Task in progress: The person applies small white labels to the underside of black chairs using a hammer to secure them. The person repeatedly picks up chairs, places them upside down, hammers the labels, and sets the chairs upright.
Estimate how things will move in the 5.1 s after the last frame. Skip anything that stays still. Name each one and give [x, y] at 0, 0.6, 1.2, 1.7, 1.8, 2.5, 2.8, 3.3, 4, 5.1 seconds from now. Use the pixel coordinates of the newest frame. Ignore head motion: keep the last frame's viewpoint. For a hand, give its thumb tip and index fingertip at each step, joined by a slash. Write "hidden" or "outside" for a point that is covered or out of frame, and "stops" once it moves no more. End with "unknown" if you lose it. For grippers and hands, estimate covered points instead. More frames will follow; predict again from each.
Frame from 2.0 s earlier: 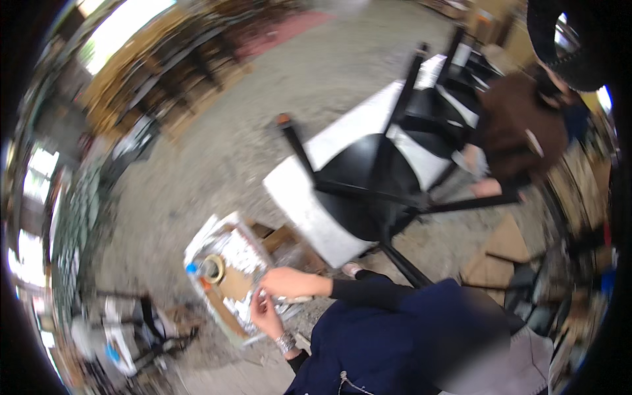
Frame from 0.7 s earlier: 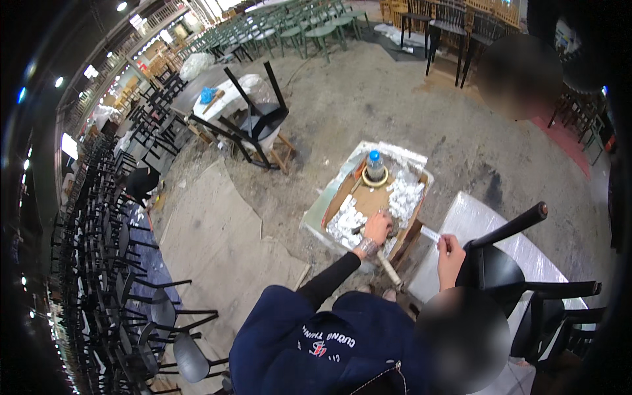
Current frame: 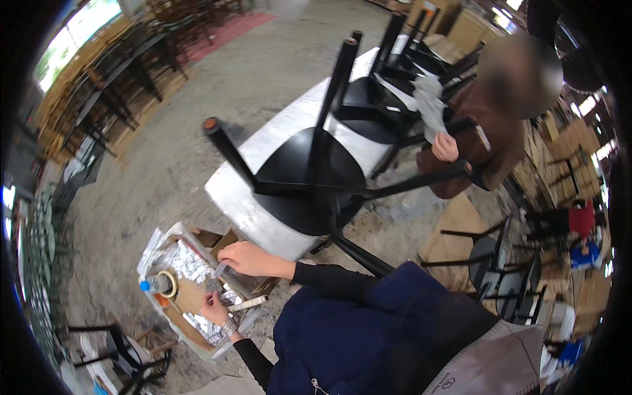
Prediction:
small white label: [219, 270] [247, 271] [257, 290] [256, 306] [239, 310] [230, 292] [226, 283] [255, 216] [343, 202] [339, 197]
hammer with pale handle: [245, 304] [245, 304] [245, 304] [245, 304] [245, 304] [234, 305] [297, 279] [335, 280] [364, 227] [355, 207]
left hand: [216, 292]/[214, 294] [237, 279]/[232, 279] [253, 296]/[250, 295] [257, 316]/[250, 315] [242, 325]/[236, 326] [217, 347]/[215, 346] [232, 297]/[226, 296] [254, 234]/[249, 232] [334, 210]/[333, 206] [332, 204]/[332, 201]
right hand: [226, 263]/[226, 262] [260, 262]/[257, 259] [267, 284]/[264, 282] [261, 294]/[257, 293] [250, 301]/[246, 297] [255, 307]/[249, 296] [317, 280]/[309, 275] [347, 279]/[345, 276] [365, 236]/[369, 231] [355, 221]/[362, 218]

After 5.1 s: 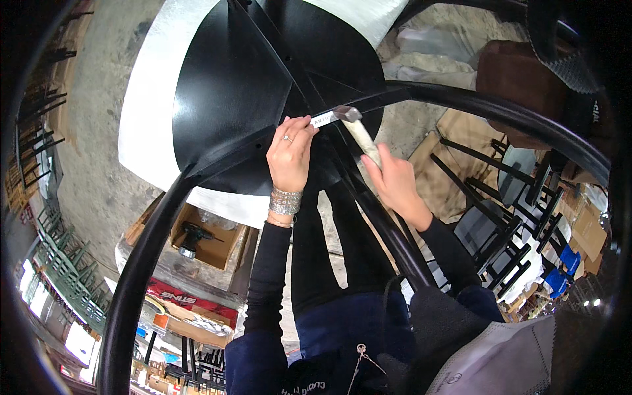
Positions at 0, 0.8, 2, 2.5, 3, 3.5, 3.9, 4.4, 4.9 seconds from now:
hammer with pale handle: [360, 135] [347, 142] [358, 149] [436, 154] [376, 126] [371, 159] [297, 237] [285, 205] [394, 133]
left hand: [313, 131]/[312, 126] [309, 131]/[303, 109] [306, 147]/[275, 100] [320, 121]/[280, 94] [316, 118]/[286, 96] [343, 155]/[309, 111] [261, 225]/[273, 221] [259, 195]/[263, 190] [355, 148]/[324, 113]
right hand: [363, 160]/[376, 149] [354, 168]/[366, 162] [360, 169]/[373, 158] [400, 169]/[407, 154] [378, 151]/[391, 140] [376, 178]/[380, 166] [342, 136]/[345, 104] [330, 171]/[339, 132] [383, 154]/[391, 151]

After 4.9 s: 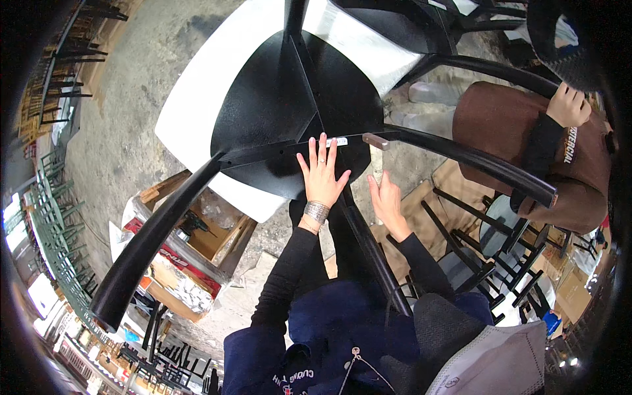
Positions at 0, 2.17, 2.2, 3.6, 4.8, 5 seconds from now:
hammer with pale handle: [376, 160] hidden hidden [208, 351] hidden hidden
black wooden chair: [297, 116] [297, 116] [297, 116] [302, 113] [279, 132] [272, 133]
left hand: [349, 172]/[331, 140] [196, 277]/[185, 274] [197, 277]/[186, 274] [142, 252]/[118, 240] [54, 158]/[60, 153] [58, 177]/[64, 171]
right hand: [369, 179]/[376, 179] [319, 225]/[320, 211] [319, 225]/[320, 211] [378, 223]/[376, 212] [324, 295]/[333, 284] [337, 288]/[343, 273]

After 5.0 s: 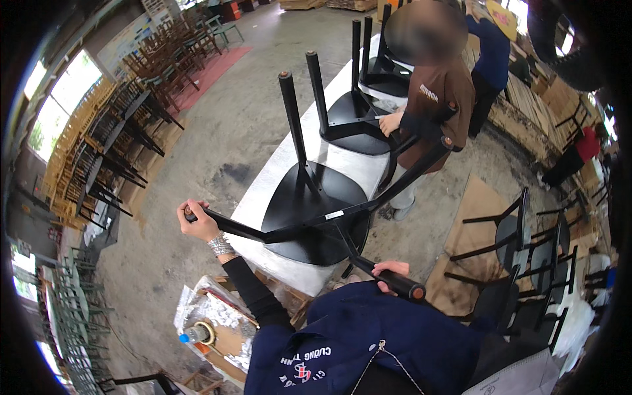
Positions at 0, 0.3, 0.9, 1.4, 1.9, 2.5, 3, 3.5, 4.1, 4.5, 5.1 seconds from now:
black wooden chair: [316, 213] [313, 215] [313, 222] [309, 216] [323, 208] [328, 209] [328, 209] [327, 207] stops
left hand: [190, 201]/[193, 202] [182, 188]/[187, 189] [190, 191]/[194, 192] [194, 196]/[195, 196] [187, 195]/[189, 195] stops
right hand: [378, 282]/[378, 271] [363, 288]/[365, 272] [382, 305]/[378, 285] [376, 296]/[377, 286] stops

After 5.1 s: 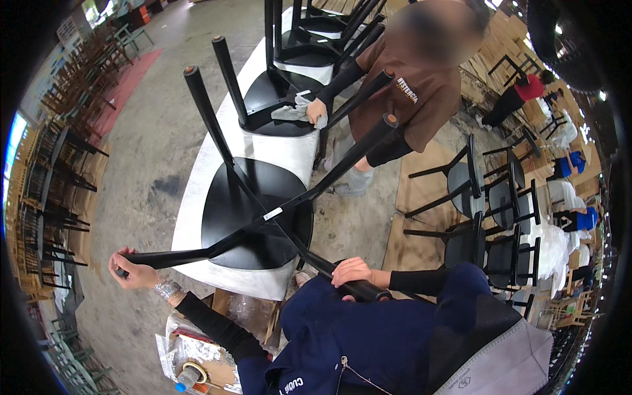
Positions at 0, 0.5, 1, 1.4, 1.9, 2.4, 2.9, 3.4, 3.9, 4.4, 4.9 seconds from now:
black wooden chair: [257, 214] [267, 216] [283, 221] [276, 220] [340, 247] [378, 265] [345, 261] [388, 310] [412, 381] outside outside
left hand: [114, 255]/[117, 253] [106, 254]/[113, 251] [127, 238]/[121, 245] [336, 287]/[322, 262] [407, 310]/[411, 294] [414, 337]/[416, 326] outside/[404, 377] outside outside outside outside
right hand: [342, 297]/[340, 285] [333, 299]/[334, 286] [329, 303]/[332, 285] [335, 307]/[338, 289] [418, 328]/[423, 314] [416, 290]/[413, 296] [397, 320]/[384, 318] [402, 373]/[390, 370] outside outside outside

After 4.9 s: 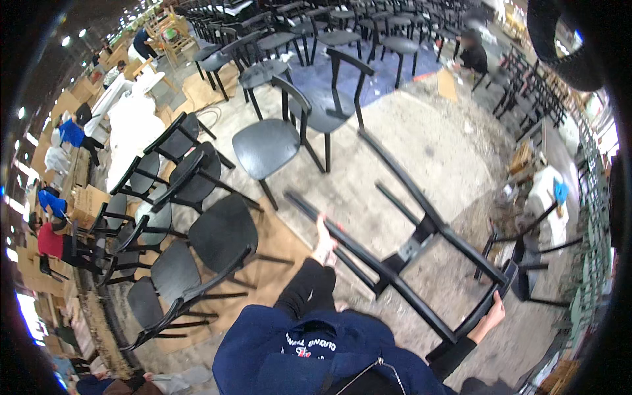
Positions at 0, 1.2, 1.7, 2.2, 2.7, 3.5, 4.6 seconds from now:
black wooden chair: [410, 252] [387, 193] [355, 225] [326, 213] stops
black wooden chair: [326, 107] [326, 107] [326, 107] [326, 107] [326, 107] [339, 104] [437, 103]
black wooden chair: [267, 147] [267, 147] [267, 147] [267, 147] [267, 147] [267, 147] [297, 125]
left hand: [320, 212]/[330, 220] [341, 185]/[331, 185] [353, 286]/[345, 304] [342, 165]/[333, 163] [398, 7]/outside outside [343, 108]/[335, 100]
right hand: [498, 292]/[493, 296] [438, 181]/[438, 182] [450, 180]/[450, 180] [376, 147]/[374, 146] [368, 67]/[369, 66] [382, 90]/[382, 88] [406, 92]/[405, 90]

